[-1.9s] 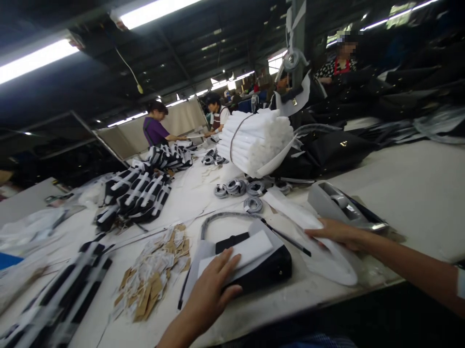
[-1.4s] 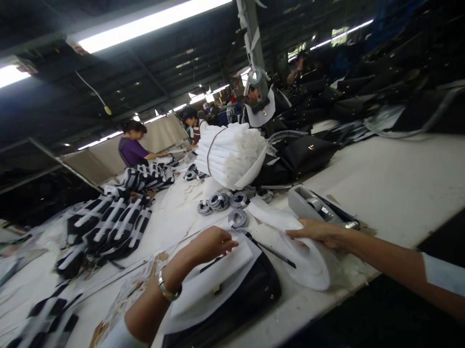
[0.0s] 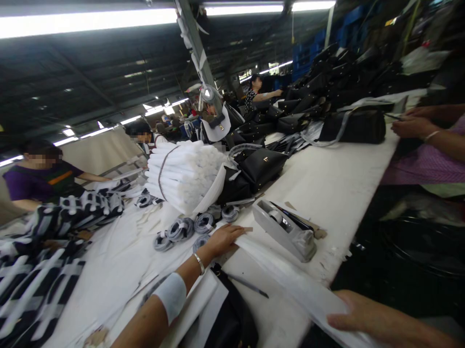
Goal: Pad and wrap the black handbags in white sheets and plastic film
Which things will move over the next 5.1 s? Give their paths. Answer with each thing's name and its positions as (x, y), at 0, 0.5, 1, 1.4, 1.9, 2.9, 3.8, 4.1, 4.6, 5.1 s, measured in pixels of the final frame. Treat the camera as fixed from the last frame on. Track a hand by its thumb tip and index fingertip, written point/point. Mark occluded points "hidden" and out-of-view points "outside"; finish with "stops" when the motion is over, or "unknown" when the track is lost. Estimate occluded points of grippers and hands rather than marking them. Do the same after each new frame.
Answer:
black handbag with wrapped handle: (218, 314) (218, 314) (218, 314) (218, 314) (218, 314) outside outside outside outside outside
white rectangular foam pad: (196, 307) (196, 307) (196, 307) (196, 307) (196, 307) (192, 332) (196, 332) (194, 334) (178, 339) outside
stack of long white wrapping strips: (298, 285) (293, 278) (285, 265) (282, 259) (280, 263) stops
left hand: (237, 243)/(250, 231) (233, 232)/(244, 225) (233, 224)/(243, 217) (232, 219)/(239, 209) (207, 239)/(214, 224) outside outside outside outside outside
right hand: (328, 320)/(323, 317) (319, 298)/(305, 284) (311, 289)/(301, 264) (308, 279)/(298, 263) (286, 327)/(262, 302) outside/(201, 347) outside outside outside/(166, 338) outside

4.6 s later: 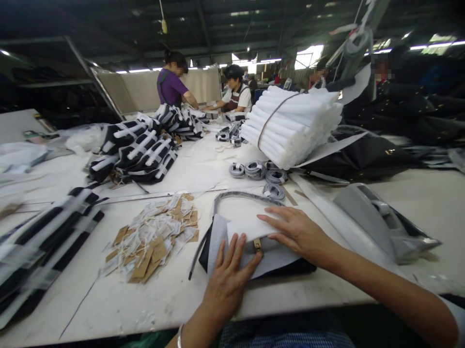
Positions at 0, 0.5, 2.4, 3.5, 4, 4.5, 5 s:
white rectangular foam pad: (258, 226) (255, 248) (266, 245) (264, 244) (264, 246) (264, 246) (260, 246)
white foam tube: hidden hidden (340, 139) (322, 251) (323, 255) (324, 259) (325, 263)
left hand: (239, 268)/(261, 254) (248, 272)/(257, 262) (265, 269)/(272, 249) (258, 273)/(271, 248) (276, 274)/(275, 250) (268, 266)/(281, 250) (260, 265)/(278, 252)
right hand: (270, 235)/(258, 218) (276, 256)/(259, 251) (378, 149)/(356, 167) (326, 268)/(324, 258) (304, 263)/(288, 253) (330, 272)/(324, 246) (320, 270)/(304, 252)

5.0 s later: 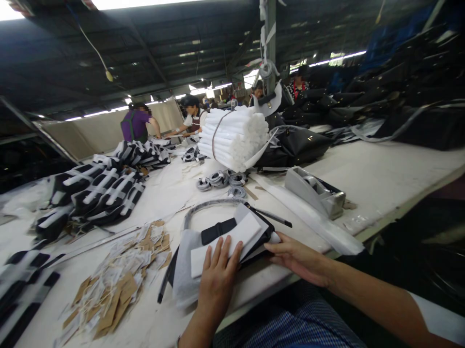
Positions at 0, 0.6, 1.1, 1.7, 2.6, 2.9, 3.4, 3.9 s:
black handbag with wrapped handle: (219, 251) (218, 248) (219, 250) (211, 244) (212, 243) (218, 243) (223, 245) (220, 248)
white rectangular foam pad: (225, 246) (222, 247) (223, 247) (209, 241) (215, 239) (221, 239) (229, 242) (226, 247)
translucent wrapping strip: hidden hidden (325, 230) (312, 272) (266, 265) (263, 207) (254, 204) hidden
left hand: (229, 263)/(240, 244) (226, 262)/(238, 244) (228, 261)/(239, 244) (221, 255)/(218, 236) (223, 254)/(226, 235) (229, 253)/(234, 237) (241, 256)/(247, 241) (238, 258)/(244, 244)
right hand: (263, 244)/(257, 235) (264, 236)/(261, 237) (315, 214)/(314, 217) (293, 253)/(290, 252) (241, 233)/(238, 224) (272, 210)/(266, 210) (256, 205)/(262, 212) unknown

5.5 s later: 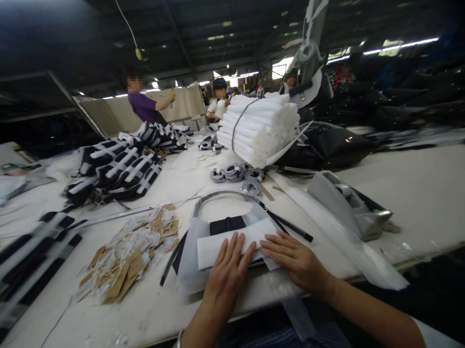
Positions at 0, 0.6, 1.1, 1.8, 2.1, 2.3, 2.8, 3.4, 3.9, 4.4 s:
translucent wrapping strip: (285, 285) (294, 298) (295, 301) (293, 286) (286, 276) (287, 276) (296, 309) (276, 257) (264, 243) (262, 237)
left hand: (243, 262)/(255, 244) (254, 272)/(268, 256) (252, 272)/(269, 258) (256, 274)/(269, 259) (260, 278)/(264, 250) (267, 265)/(264, 248) (261, 259)/(264, 247) (263, 259)/(266, 249) (260, 258)/(265, 253) (261, 256)/(266, 248)
right hand: (284, 256)/(262, 251) (291, 267)/(269, 258) (302, 298)/(282, 290) (296, 284)/(280, 277) (295, 273)/(279, 270) (296, 274)/(279, 271) (310, 316)/(290, 308) (285, 246)/(266, 249) (257, 236)/(260, 236) (256, 230)/(255, 224)

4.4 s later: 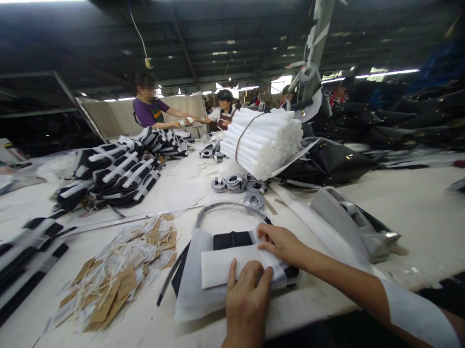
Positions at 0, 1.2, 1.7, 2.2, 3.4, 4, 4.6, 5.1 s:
piece of clear tape: hidden hidden hidden (382, 202) (290, 273) (269, 257) (269, 256) hidden
left hand: (268, 278)/(272, 268) (259, 281)/(271, 269) (257, 277)/(272, 270) (257, 278)/(271, 269) (271, 285)/(275, 271) (267, 279)/(272, 270) stops
right hand: (260, 247)/(259, 240) (352, 211)/(363, 222) unknown

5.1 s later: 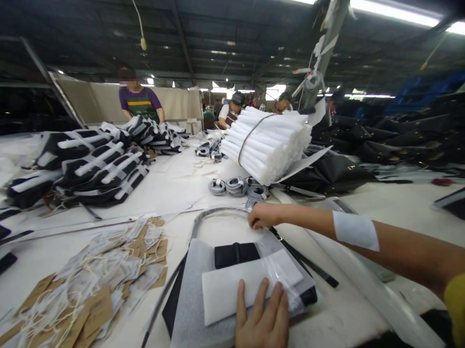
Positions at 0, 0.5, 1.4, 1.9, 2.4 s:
right hand: (255, 235)/(254, 234) (255, 244)/(247, 239) (253, 248)/(252, 245) (259, 240)/(247, 240) (269, 252)/(262, 255)

